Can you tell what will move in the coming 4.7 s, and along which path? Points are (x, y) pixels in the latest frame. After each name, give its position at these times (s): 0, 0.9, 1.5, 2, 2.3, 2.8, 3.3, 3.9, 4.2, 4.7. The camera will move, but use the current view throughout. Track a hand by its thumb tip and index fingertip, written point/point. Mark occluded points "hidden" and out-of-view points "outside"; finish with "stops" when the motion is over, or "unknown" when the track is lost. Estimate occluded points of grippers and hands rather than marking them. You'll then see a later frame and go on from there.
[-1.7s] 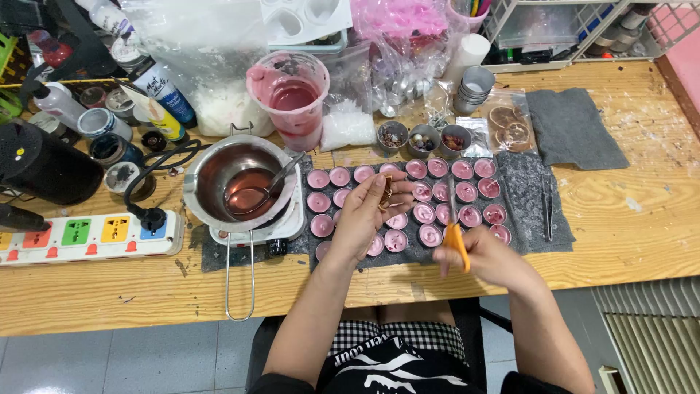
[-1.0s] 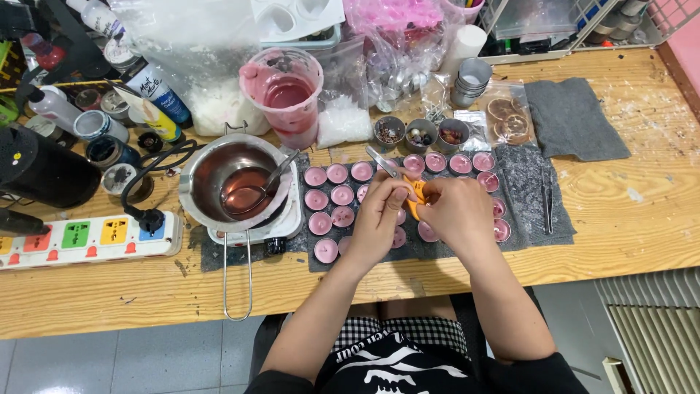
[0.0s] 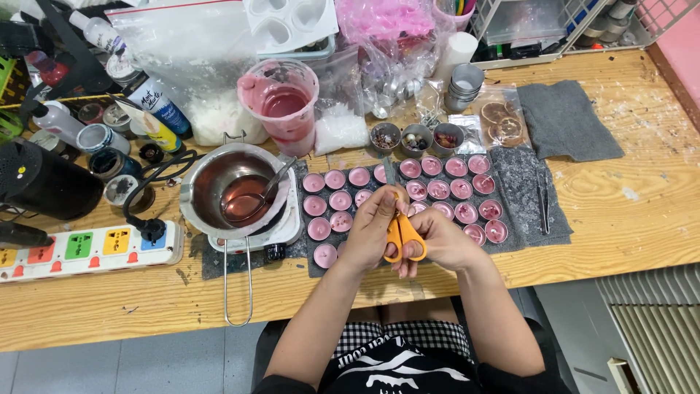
orange-handled scissors: (400, 222) (400, 228) (380, 220) (368, 222) (367, 222) (367, 222) (366, 222) (395, 226) (397, 234) (453, 209)
small dried orange piece: hidden (420, 218) (474, 205) (454, 196) (445, 198) (443, 201) (444, 202) (441, 207) stops
left hand: (387, 195)/(402, 210) (415, 217)/(420, 208) (388, 204)/(400, 200) (370, 203)/(387, 205) (370, 203)/(385, 205) (369, 203)/(385, 206) (367, 204)/(385, 205) (398, 204)/(418, 205) (402, 207)/(424, 206) (399, 199)/(394, 158)
right hand: (403, 249)/(394, 252) (423, 222)/(427, 210) (479, 212)/(482, 208) (459, 200)/(462, 193) (453, 198)/(454, 193) (457, 212)/(448, 202) (458, 212)/(448, 201) (409, 242)/(391, 245) (405, 260)/(390, 267) (411, 209)/(414, 198)

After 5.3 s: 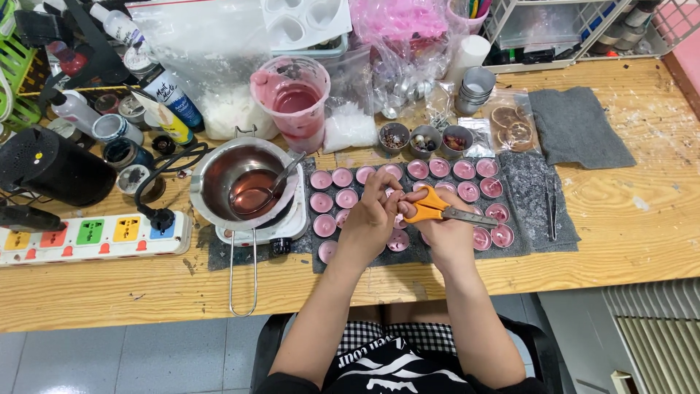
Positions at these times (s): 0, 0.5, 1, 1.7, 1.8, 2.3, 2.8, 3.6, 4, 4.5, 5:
orange-handled scissors: (446, 211) (470, 193) (406, 231) (404, 229) (405, 229) (404, 226) (418, 227) (369, 238) (362, 234) (365, 232) (391, 225)
dried orange slice: hidden (395, 186) (391, 191) (395, 196) (396, 196) (395, 199) (388, 195) (362, 228) (355, 224) (355, 223) (380, 210)
small dried orange piece: hidden hidden hidden hidden hidden hidden hidden hidden hidden (380, 136) (488, 172)
left hand: (400, 197)/(384, 170) (390, 193)/(395, 191) (385, 191)/(386, 196) (391, 195)/(393, 198) (392, 196)/(394, 201) (391, 195)/(402, 196) (380, 189)/(396, 187) (353, 215)/(367, 229) (346, 211)/(359, 226) (346, 208)/(357, 222) (369, 193)/(379, 209)
right hand: (404, 207)/(411, 195) (428, 202)/(426, 202) (397, 264)/(405, 256) (394, 258)/(404, 259) (395, 258)/(404, 259) (396, 253)/(406, 259) (405, 256)/(411, 260) (372, 154)/(368, 148) (371, 151)/(367, 147) (387, 144)/(389, 136) (497, 180)/(491, 172)

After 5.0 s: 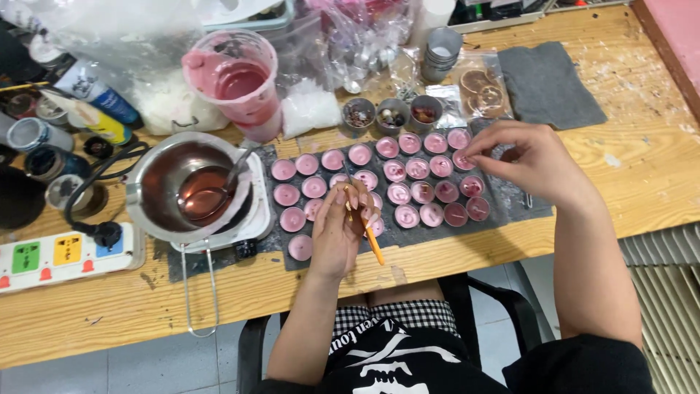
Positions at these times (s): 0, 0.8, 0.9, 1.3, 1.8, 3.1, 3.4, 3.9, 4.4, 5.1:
orange-handled scissors: (365, 223) (358, 217) (358, 217) (358, 218) (358, 217) (360, 216) (363, 217) (378, 221) (441, 233) (405, 244)
dried orange slice: (352, 208) (346, 207) (346, 206) (345, 207) (345, 206) (348, 203) (351, 203) (372, 203) (377, 193) (390, 198)
small dried orange piece: (464, 155) (460, 190) (458, 189) (459, 187) (453, 193) (454, 194) (457, 203) stops
left hand: (338, 191)/(352, 207) (332, 189)/(345, 202) (331, 189)/(345, 202) (331, 188)/(345, 202) (332, 189)/(346, 201) (335, 188)/(348, 199) (337, 190)/(350, 200) (360, 193)/(375, 201) (367, 197)/(376, 189) (381, 201)/(381, 185)
right hand: (474, 161)/(467, 153) (463, 200)/(456, 193) (459, 200)/(457, 191) (461, 193)/(462, 183) (467, 207)/(460, 196) (472, 208)/(462, 196) (502, 199)/(491, 185) (394, 250)/(386, 249) (408, 271)/(408, 262) (398, 279)/(402, 267)

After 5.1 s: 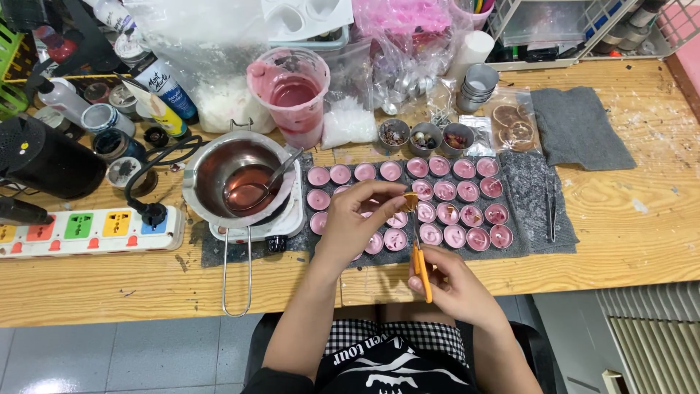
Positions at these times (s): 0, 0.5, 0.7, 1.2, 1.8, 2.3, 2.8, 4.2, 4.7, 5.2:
orange-handled scissors: (418, 250) (420, 242) (420, 241) (418, 240) (417, 235) (414, 231) (411, 231) (402, 191) (394, 183) (381, 177)
dried orange slice: (410, 201) (412, 206) (412, 207) (410, 208) (408, 207) (402, 202) (401, 200) (386, 193) (384, 188) (376, 184)
small dried orange piece: hidden hidden hidden hidden hidden hidden hidden hidden (393, 180) (417, 191)
left hand: (401, 203)/(403, 189) (404, 208)/(407, 195) (404, 208)/(409, 196) (403, 207)/(404, 196) (402, 208)/(402, 198) (394, 187)/(425, 184) (391, 185)/(422, 189) (375, 178)/(407, 176) (370, 175)/(398, 163) (360, 173)/(385, 158)
right hand: (408, 281)/(413, 272) (408, 276)/(413, 266) (410, 277)/(413, 266) (408, 272)/(418, 267) (410, 267)/(423, 269) (405, 260)/(416, 266) (404, 261)/(411, 273) (418, 217)/(423, 212) (401, 200)/(404, 180) (427, 195)/(430, 185)

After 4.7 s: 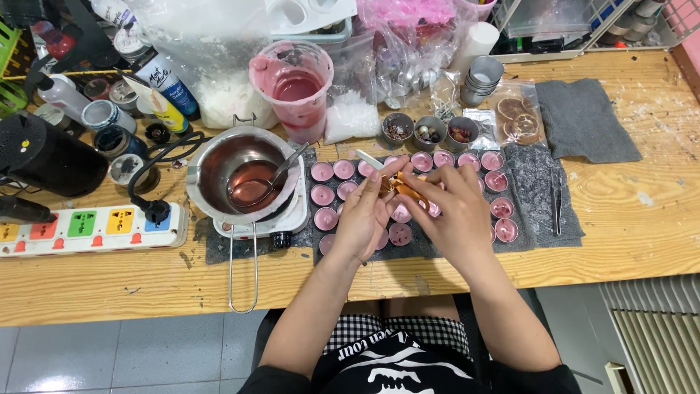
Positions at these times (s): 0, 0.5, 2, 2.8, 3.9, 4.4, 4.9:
orange-handled scissors: (398, 181) (385, 174) (372, 170) (370, 169) (426, 215) (434, 223) (451, 233)
dried orange slice: (388, 186) (380, 182) (363, 179) (361, 176) (414, 219) (408, 206) (403, 195)
small dried orange piece: (398, 177) (422, 189) (480, 231) (482, 228) (490, 236) stops
left hand: (374, 173)/(402, 160) (364, 170)/(389, 155) (348, 165)/(373, 150) (347, 165)/(373, 150) (408, 202)/(445, 201) (419, 209)/(450, 217) (398, 185)/(414, 174)
right hand: (406, 198)/(409, 178) (432, 193)/(436, 183) (491, 248)/(485, 231) (490, 244)/(484, 229) (442, 238)/(418, 252) (466, 235)/(428, 252) (461, 269)/(434, 265)

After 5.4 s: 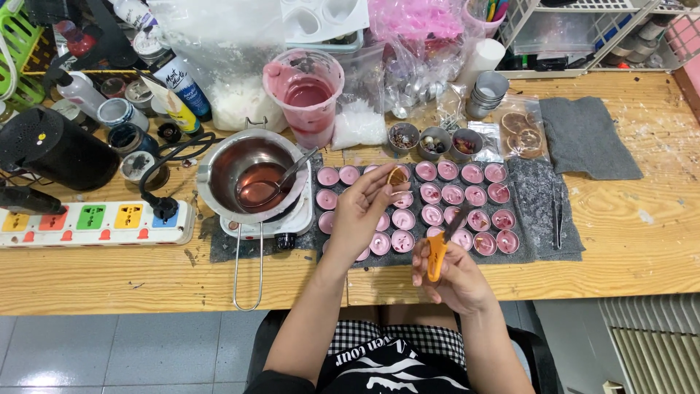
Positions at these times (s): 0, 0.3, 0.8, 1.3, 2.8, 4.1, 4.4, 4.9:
orange-handled scissors: (444, 239) (456, 232) (474, 207) (463, 205) (486, 205) (420, 238) stops
dried orange slice: (398, 176) (400, 187) (409, 196) (428, 210) (423, 204) (434, 207) (432, 209) (429, 203)
left hand: (390, 188)/(393, 164) (393, 192)/(394, 181) (400, 200)/(404, 189) (415, 221)/(417, 211) (408, 206)/(404, 201) (417, 218)/(409, 215) stops
right hand: (440, 259)/(425, 256) (439, 263)/(429, 264) (447, 231)/(434, 233) (426, 228)/(434, 210) (457, 225)/(437, 230) (407, 266)/(413, 268) (410, 267)/(415, 269) (407, 260)/(411, 265)

